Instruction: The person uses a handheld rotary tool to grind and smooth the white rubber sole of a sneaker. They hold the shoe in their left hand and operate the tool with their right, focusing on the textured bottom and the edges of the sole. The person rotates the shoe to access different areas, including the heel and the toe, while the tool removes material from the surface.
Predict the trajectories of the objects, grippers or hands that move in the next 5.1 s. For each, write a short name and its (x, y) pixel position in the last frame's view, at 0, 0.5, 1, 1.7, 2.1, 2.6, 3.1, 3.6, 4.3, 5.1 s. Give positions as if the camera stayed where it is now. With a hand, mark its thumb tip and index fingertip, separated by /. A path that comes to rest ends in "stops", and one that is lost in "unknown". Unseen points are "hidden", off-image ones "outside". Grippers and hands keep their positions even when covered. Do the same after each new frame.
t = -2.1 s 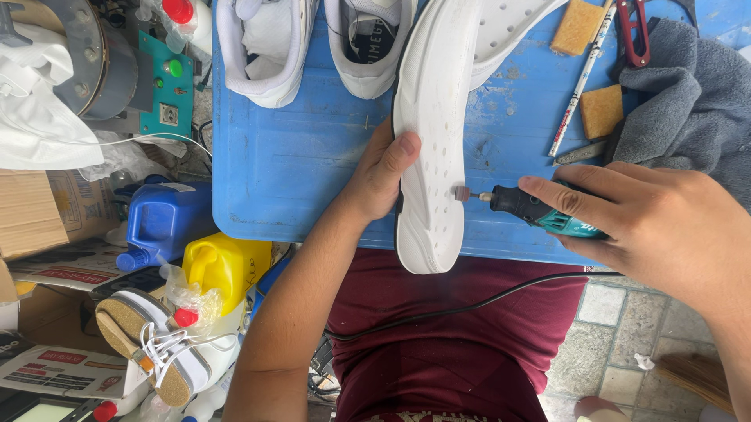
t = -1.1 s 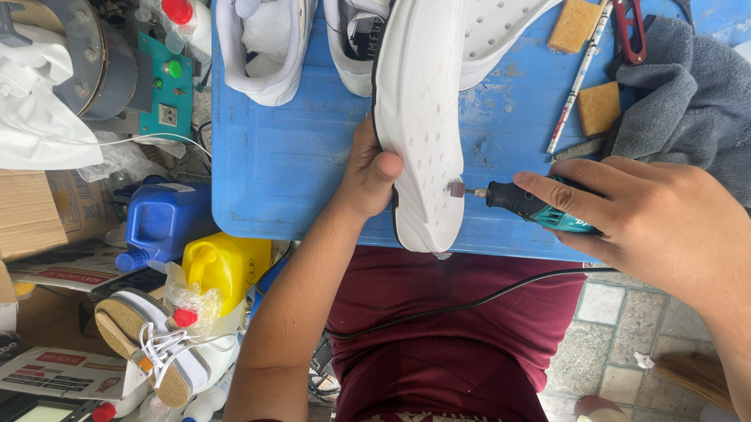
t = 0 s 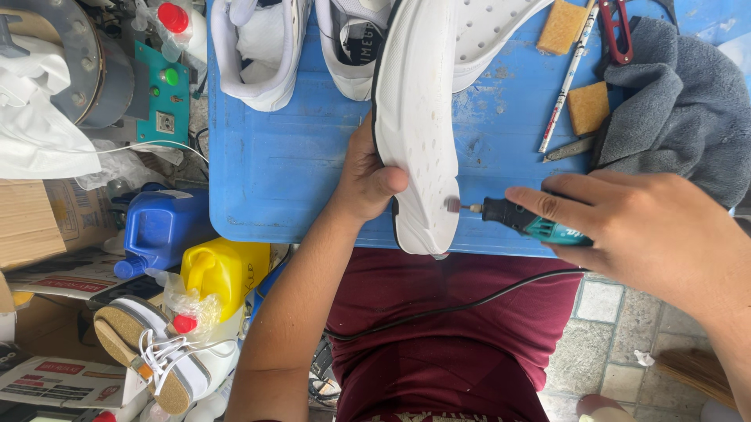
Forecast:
white shoe sole with black tread: (415, 115) (413, 104) (411, 110) (406, 127) (389, 142) (393, 152) (388, 161) (377, 175) (371, 217) (378, 243)
teal and black rotary tool: (535, 223) (540, 204) (531, 207) (531, 205) (536, 203) (533, 207) (531, 207) (531, 206) (538, 194) (533, 201)
left hand: (396, 187)/(416, 100) (389, 204)/(401, 99) (392, 229)/(383, 100) (388, 237)/(371, 99) (384, 228)/(372, 108) (392, 229)/(377, 118) (398, 224)/(383, 126) (404, 211)/(388, 127) (403, 248)/(380, 160) (310, 276)/(384, 188)
right hand: (564, 253)/(510, 191) (555, 229)/(525, 170) (539, 229)/(512, 175) (544, 233)/(515, 176) (546, 231)/(521, 170) (548, 239)/(520, 176) (547, 238)/(516, 175) (544, 240)/(518, 175) (556, 223)/(526, 160) (539, 229)/(517, 167)

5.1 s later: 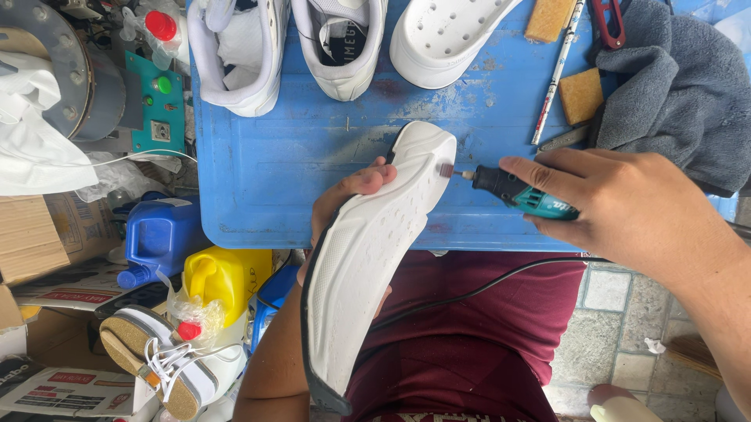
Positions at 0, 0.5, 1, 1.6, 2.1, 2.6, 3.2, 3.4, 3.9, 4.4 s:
white shoe sole with black tread: (367, 246) (377, 257) (385, 251) (396, 251) (394, 250) (397, 250) (396, 251) (403, 251) stops
teal and black rotary tool: (526, 196) (526, 195) (535, 180) (524, 192) (525, 196) (522, 202) (520, 209) (521, 207) (526, 192) (522, 203)
left hand: (300, 283)/(372, 190) (319, 315)/(376, 209) (415, 287)/(346, 254) (421, 290)/(380, 272) (418, 285)/(386, 269) (421, 290)/(388, 273) (424, 288)/(389, 276) (428, 284)/(394, 281) (437, 268)/(395, 283) (436, 262)/(395, 286)
right hand: (533, 223)/(508, 162) (532, 223)/(509, 162) (552, 208)/(520, 144) (530, 220)/(509, 159) (531, 223)/(511, 162) (532, 231)/(507, 173) (528, 238)/(503, 179) (530, 234)/(505, 178) (531, 220)/(512, 160) (532, 234)/(505, 174)

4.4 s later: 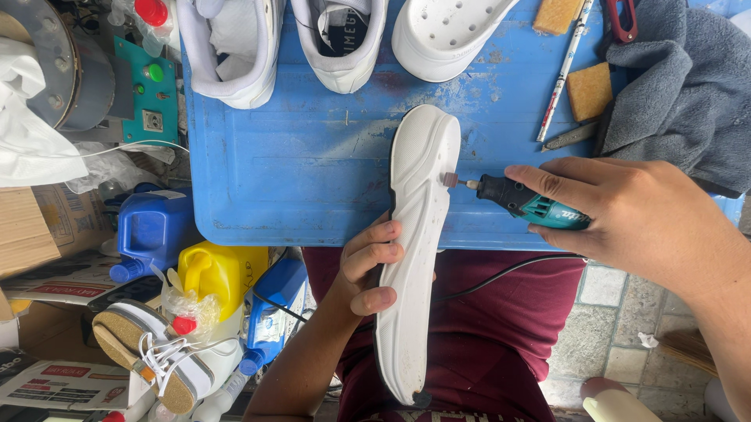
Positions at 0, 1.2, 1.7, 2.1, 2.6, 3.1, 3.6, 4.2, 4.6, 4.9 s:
white shoe sole with black tread: (412, 251) (412, 250) (410, 250) (407, 248) (407, 248) (394, 244) (372, 244) (384, 147) (406, 160) (405, 163)
teal and black rotary tool: (530, 203) (534, 198) (531, 208) (531, 199) (527, 206) (567, 204) (572, 206) (582, 193) (547, 148) (536, 141)
left hand: (440, 262)/(399, 288) (438, 265)/(403, 288) (440, 269)/(397, 287) (441, 270)/(396, 286) (440, 269)/(393, 284) (387, 325)/(359, 243) (339, 323)/(336, 192) (366, 141)/(414, 132) (388, 145)/(424, 138) (387, 150)/(423, 139)
right hand: (540, 235)/(514, 173) (552, 220)/(519, 167) (551, 236)/(511, 179) (548, 228)/(515, 171) (541, 234)/(511, 177) (566, 235)/(547, 165) (564, 244)/(556, 162) (568, 222)/(571, 149) (547, 183)/(528, 108) (539, 169)/(513, 98)

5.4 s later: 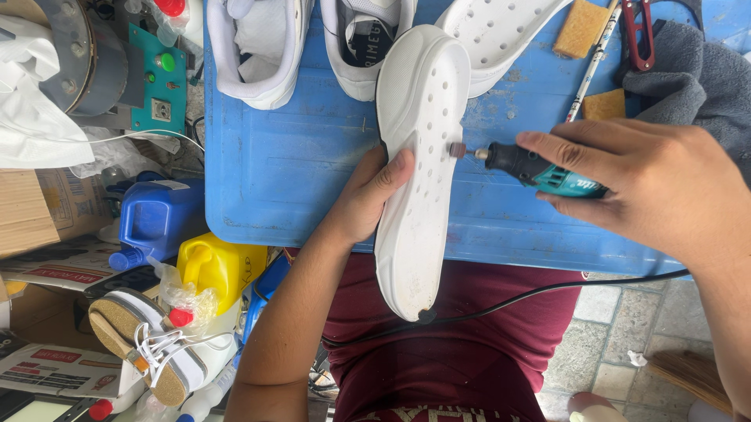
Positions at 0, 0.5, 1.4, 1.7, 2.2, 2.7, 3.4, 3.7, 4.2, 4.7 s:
teal and black rotary tool: (543, 172) (540, 185) (549, 167) (545, 175) (535, 190) (536, 189) (531, 193) (539, 182) (540, 175) (541, 175)
right hand: (547, 195)/(523, 137) (543, 210)/(516, 148) (551, 192)/(526, 129) (549, 201)/(522, 142) (540, 216)/(510, 157) (540, 217)/(512, 158) (537, 217)/(508, 160) (544, 203)/(521, 149) (543, 197)/(524, 142) (547, 199)/(525, 143)

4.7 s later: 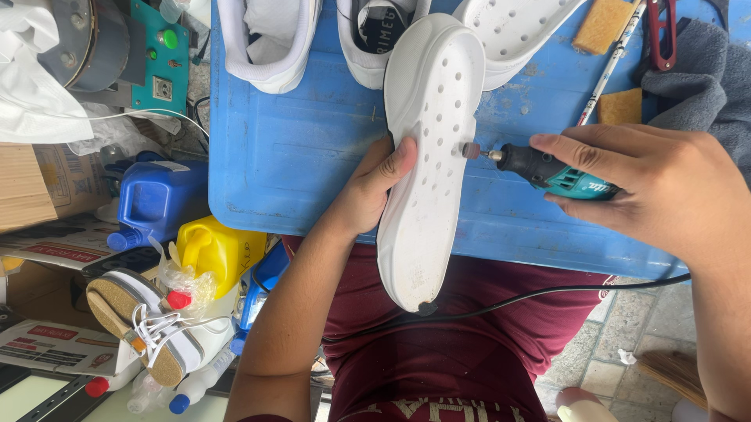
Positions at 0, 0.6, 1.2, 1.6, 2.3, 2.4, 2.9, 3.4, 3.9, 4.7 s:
white shoe sole with black tread: (426, 162) (424, 159) (425, 158) (424, 157) (426, 156) (427, 156) (428, 156) (429, 155) (428, 157) (452, 103)
teal and black rotary tool: (555, 173) (542, 199) (537, 218) (540, 209) (538, 220) (538, 220) (540, 216) (545, 205) (538, 223) (577, 193)
left hand: (403, 145)/(452, 139) (404, 144)/(450, 142) (403, 143)/(446, 137) (403, 144)/(445, 144) (405, 146)/(444, 139) (406, 147)/(443, 137) (413, 149)/(438, 138) (414, 151)/(438, 137) (413, 153)/(435, 129) (453, 145)/(451, 76)
right hand: (559, 198)/(541, 140) (555, 223)/(520, 167) (555, 243)/(513, 188) (559, 233)/(520, 178) (557, 241)/(516, 188) (554, 243)/(517, 189) (562, 240)/(520, 183) (565, 231)/(526, 173) (556, 246)/(518, 194) (578, 216)/(554, 147)

